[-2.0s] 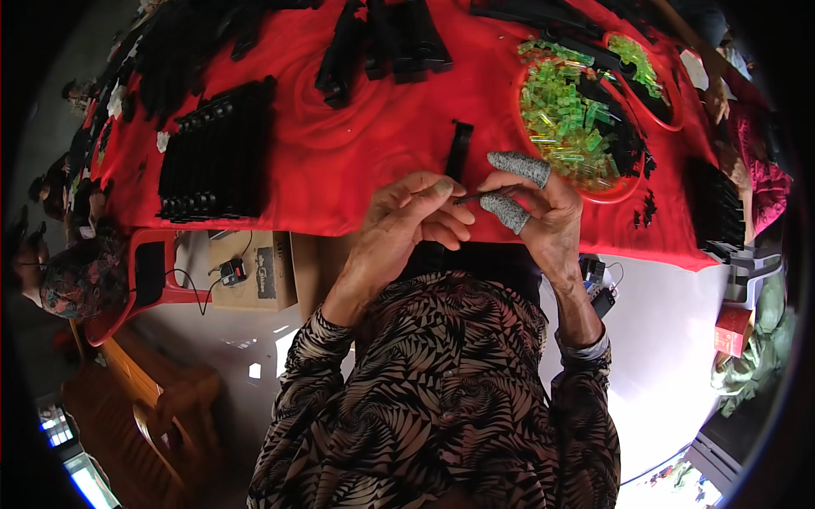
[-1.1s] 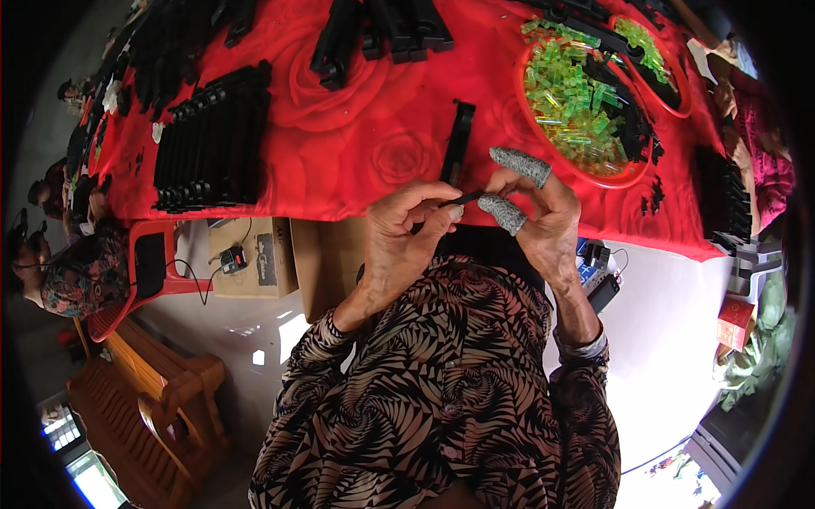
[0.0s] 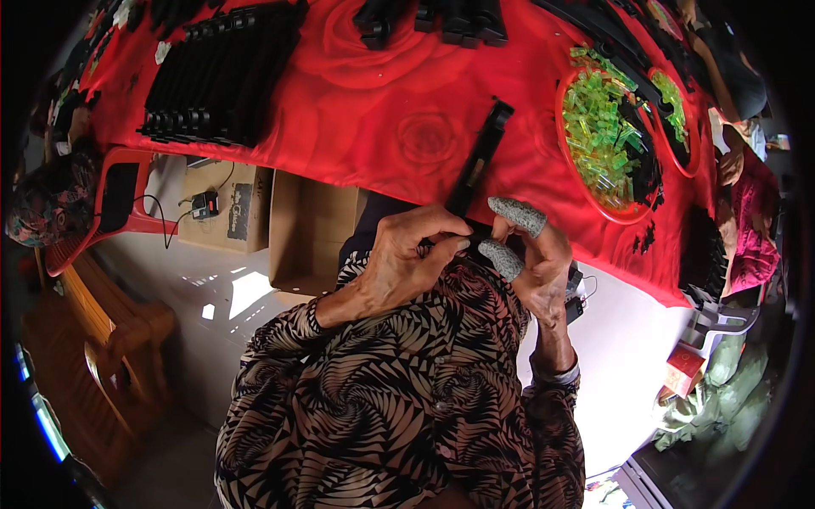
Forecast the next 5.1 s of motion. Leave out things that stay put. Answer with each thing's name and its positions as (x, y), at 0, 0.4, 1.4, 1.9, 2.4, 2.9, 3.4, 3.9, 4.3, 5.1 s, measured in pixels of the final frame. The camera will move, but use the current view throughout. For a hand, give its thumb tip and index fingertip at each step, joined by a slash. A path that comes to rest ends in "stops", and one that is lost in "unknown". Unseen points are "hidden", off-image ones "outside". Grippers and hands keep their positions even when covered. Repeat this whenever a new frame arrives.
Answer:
long black plastic housing: (480, 157) (480, 157) (447, 204) (438, 213) (444, 206) (449, 200) (454, 198) stops
thin black plastic strip: (469, 237) (459, 227) (479, 211) (452, 216) stops
left hand: (457, 242)/(465, 230) (455, 234)/(456, 213) (408, 232)/(430, 222) (403, 209)/(434, 225) (425, 215)/(440, 231) (426, 222)/(438, 227) (426, 225)/(440, 219) stops
right hand: (481, 249)/(494, 206) (485, 235)/(499, 189) (499, 212)/(491, 166) (484, 206)/(471, 165) (477, 208)/(467, 171) (473, 211)/(463, 169) (473, 213)/(465, 167) (482, 215)/(473, 169) (478, 217)/(468, 170) (474, 221)/(469, 180)

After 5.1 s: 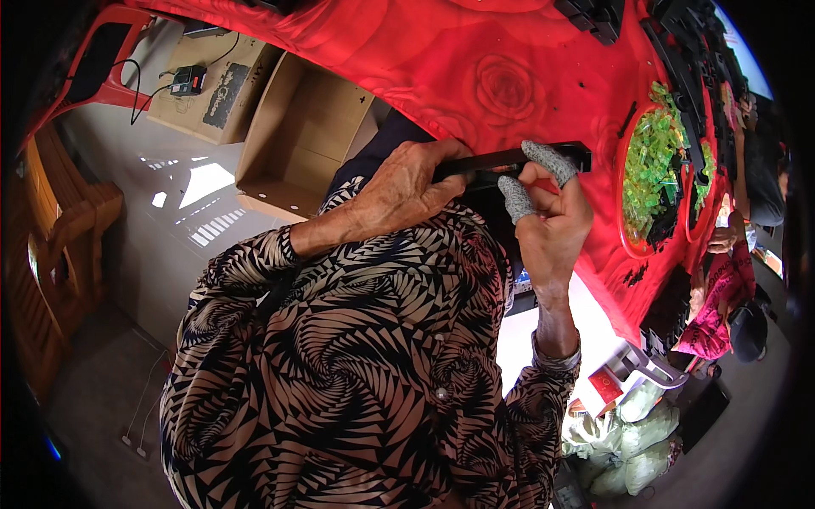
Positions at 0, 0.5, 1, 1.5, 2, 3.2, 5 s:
long black plastic housing: (506, 160) (506, 159) (507, 164) (503, 163) (501, 160) (499, 158) (526, 171)
left hand: (456, 181)/(463, 174) (457, 183)/(464, 174) (465, 187)/(465, 171) (459, 188)/(470, 168) (474, 179)/(465, 165) (471, 177)/(463, 173) (486, 184)/(477, 181)
right hand: (512, 194)/(528, 151) (519, 188)/(533, 146) (525, 188)/(535, 146) (510, 182)/(522, 152) (499, 190)/(518, 153) (500, 186)/(516, 151) (555, 162)/(594, 135)

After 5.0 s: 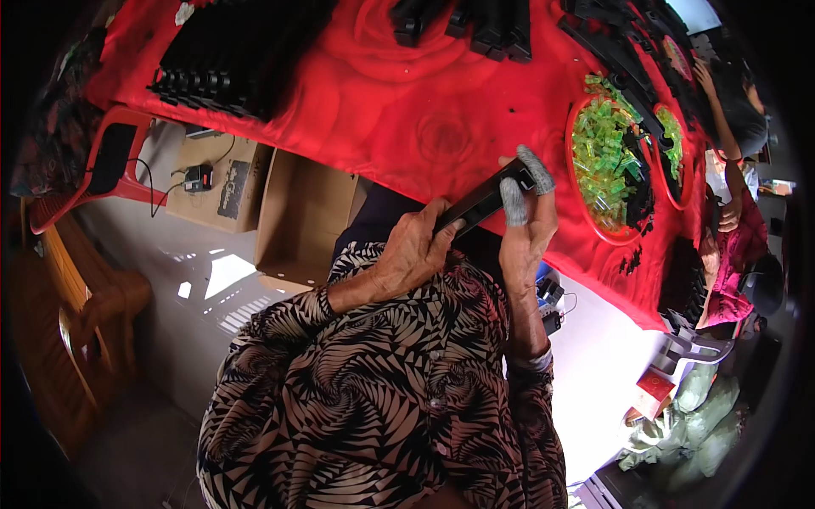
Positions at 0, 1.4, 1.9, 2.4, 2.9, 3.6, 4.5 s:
long black plastic housing: (481, 201) (510, 170) (488, 136) (471, 222) (448, 261) (466, 185) (441, 213)
left hand: (454, 223)/(448, 222) (472, 197)/(471, 157) (465, 159)/(459, 169) (450, 231)/(443, 208) (418, 272)/(425, 254) (408, 120)/(451, 116) (450, 164)/(467, 167)
right hand: (500, 185)/(528, 150) (507, 178)/(501, 156) (514, 192)/(540, 164) (488, 239)/(507, 201) (467, 289)/(464, 270) (490, 227)/(499, 203) (435, 227)/(427, 214)

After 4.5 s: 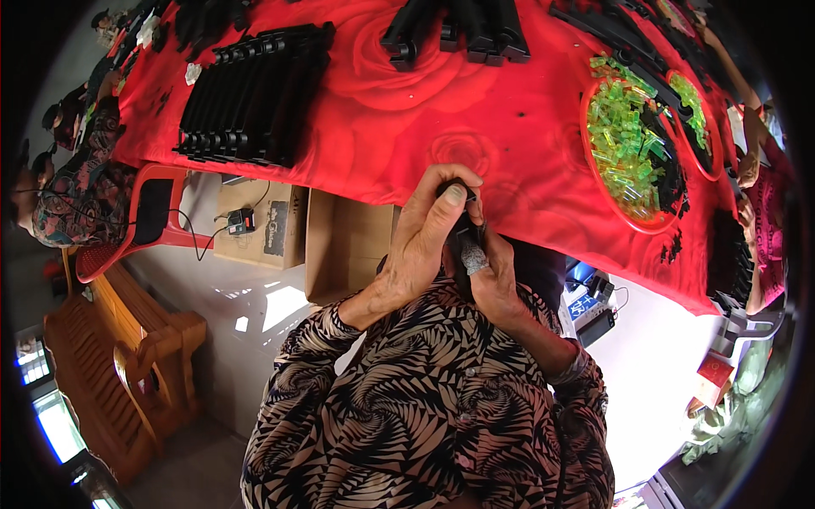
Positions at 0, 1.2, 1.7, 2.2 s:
long black plastic housing: (462, 233) (440, 219) (419, 204) (508, 210)
left hand: (456, 187)/(478, 185) (398, 157)/(441, 158) (322, 150)/(365, 137) (413, 196)/(440, 188)
right hand: (463, 246)/(453, 235) (456, 262)/(457, 243) (473, 249)/(492, 211) (565, 168)/(573, 149)

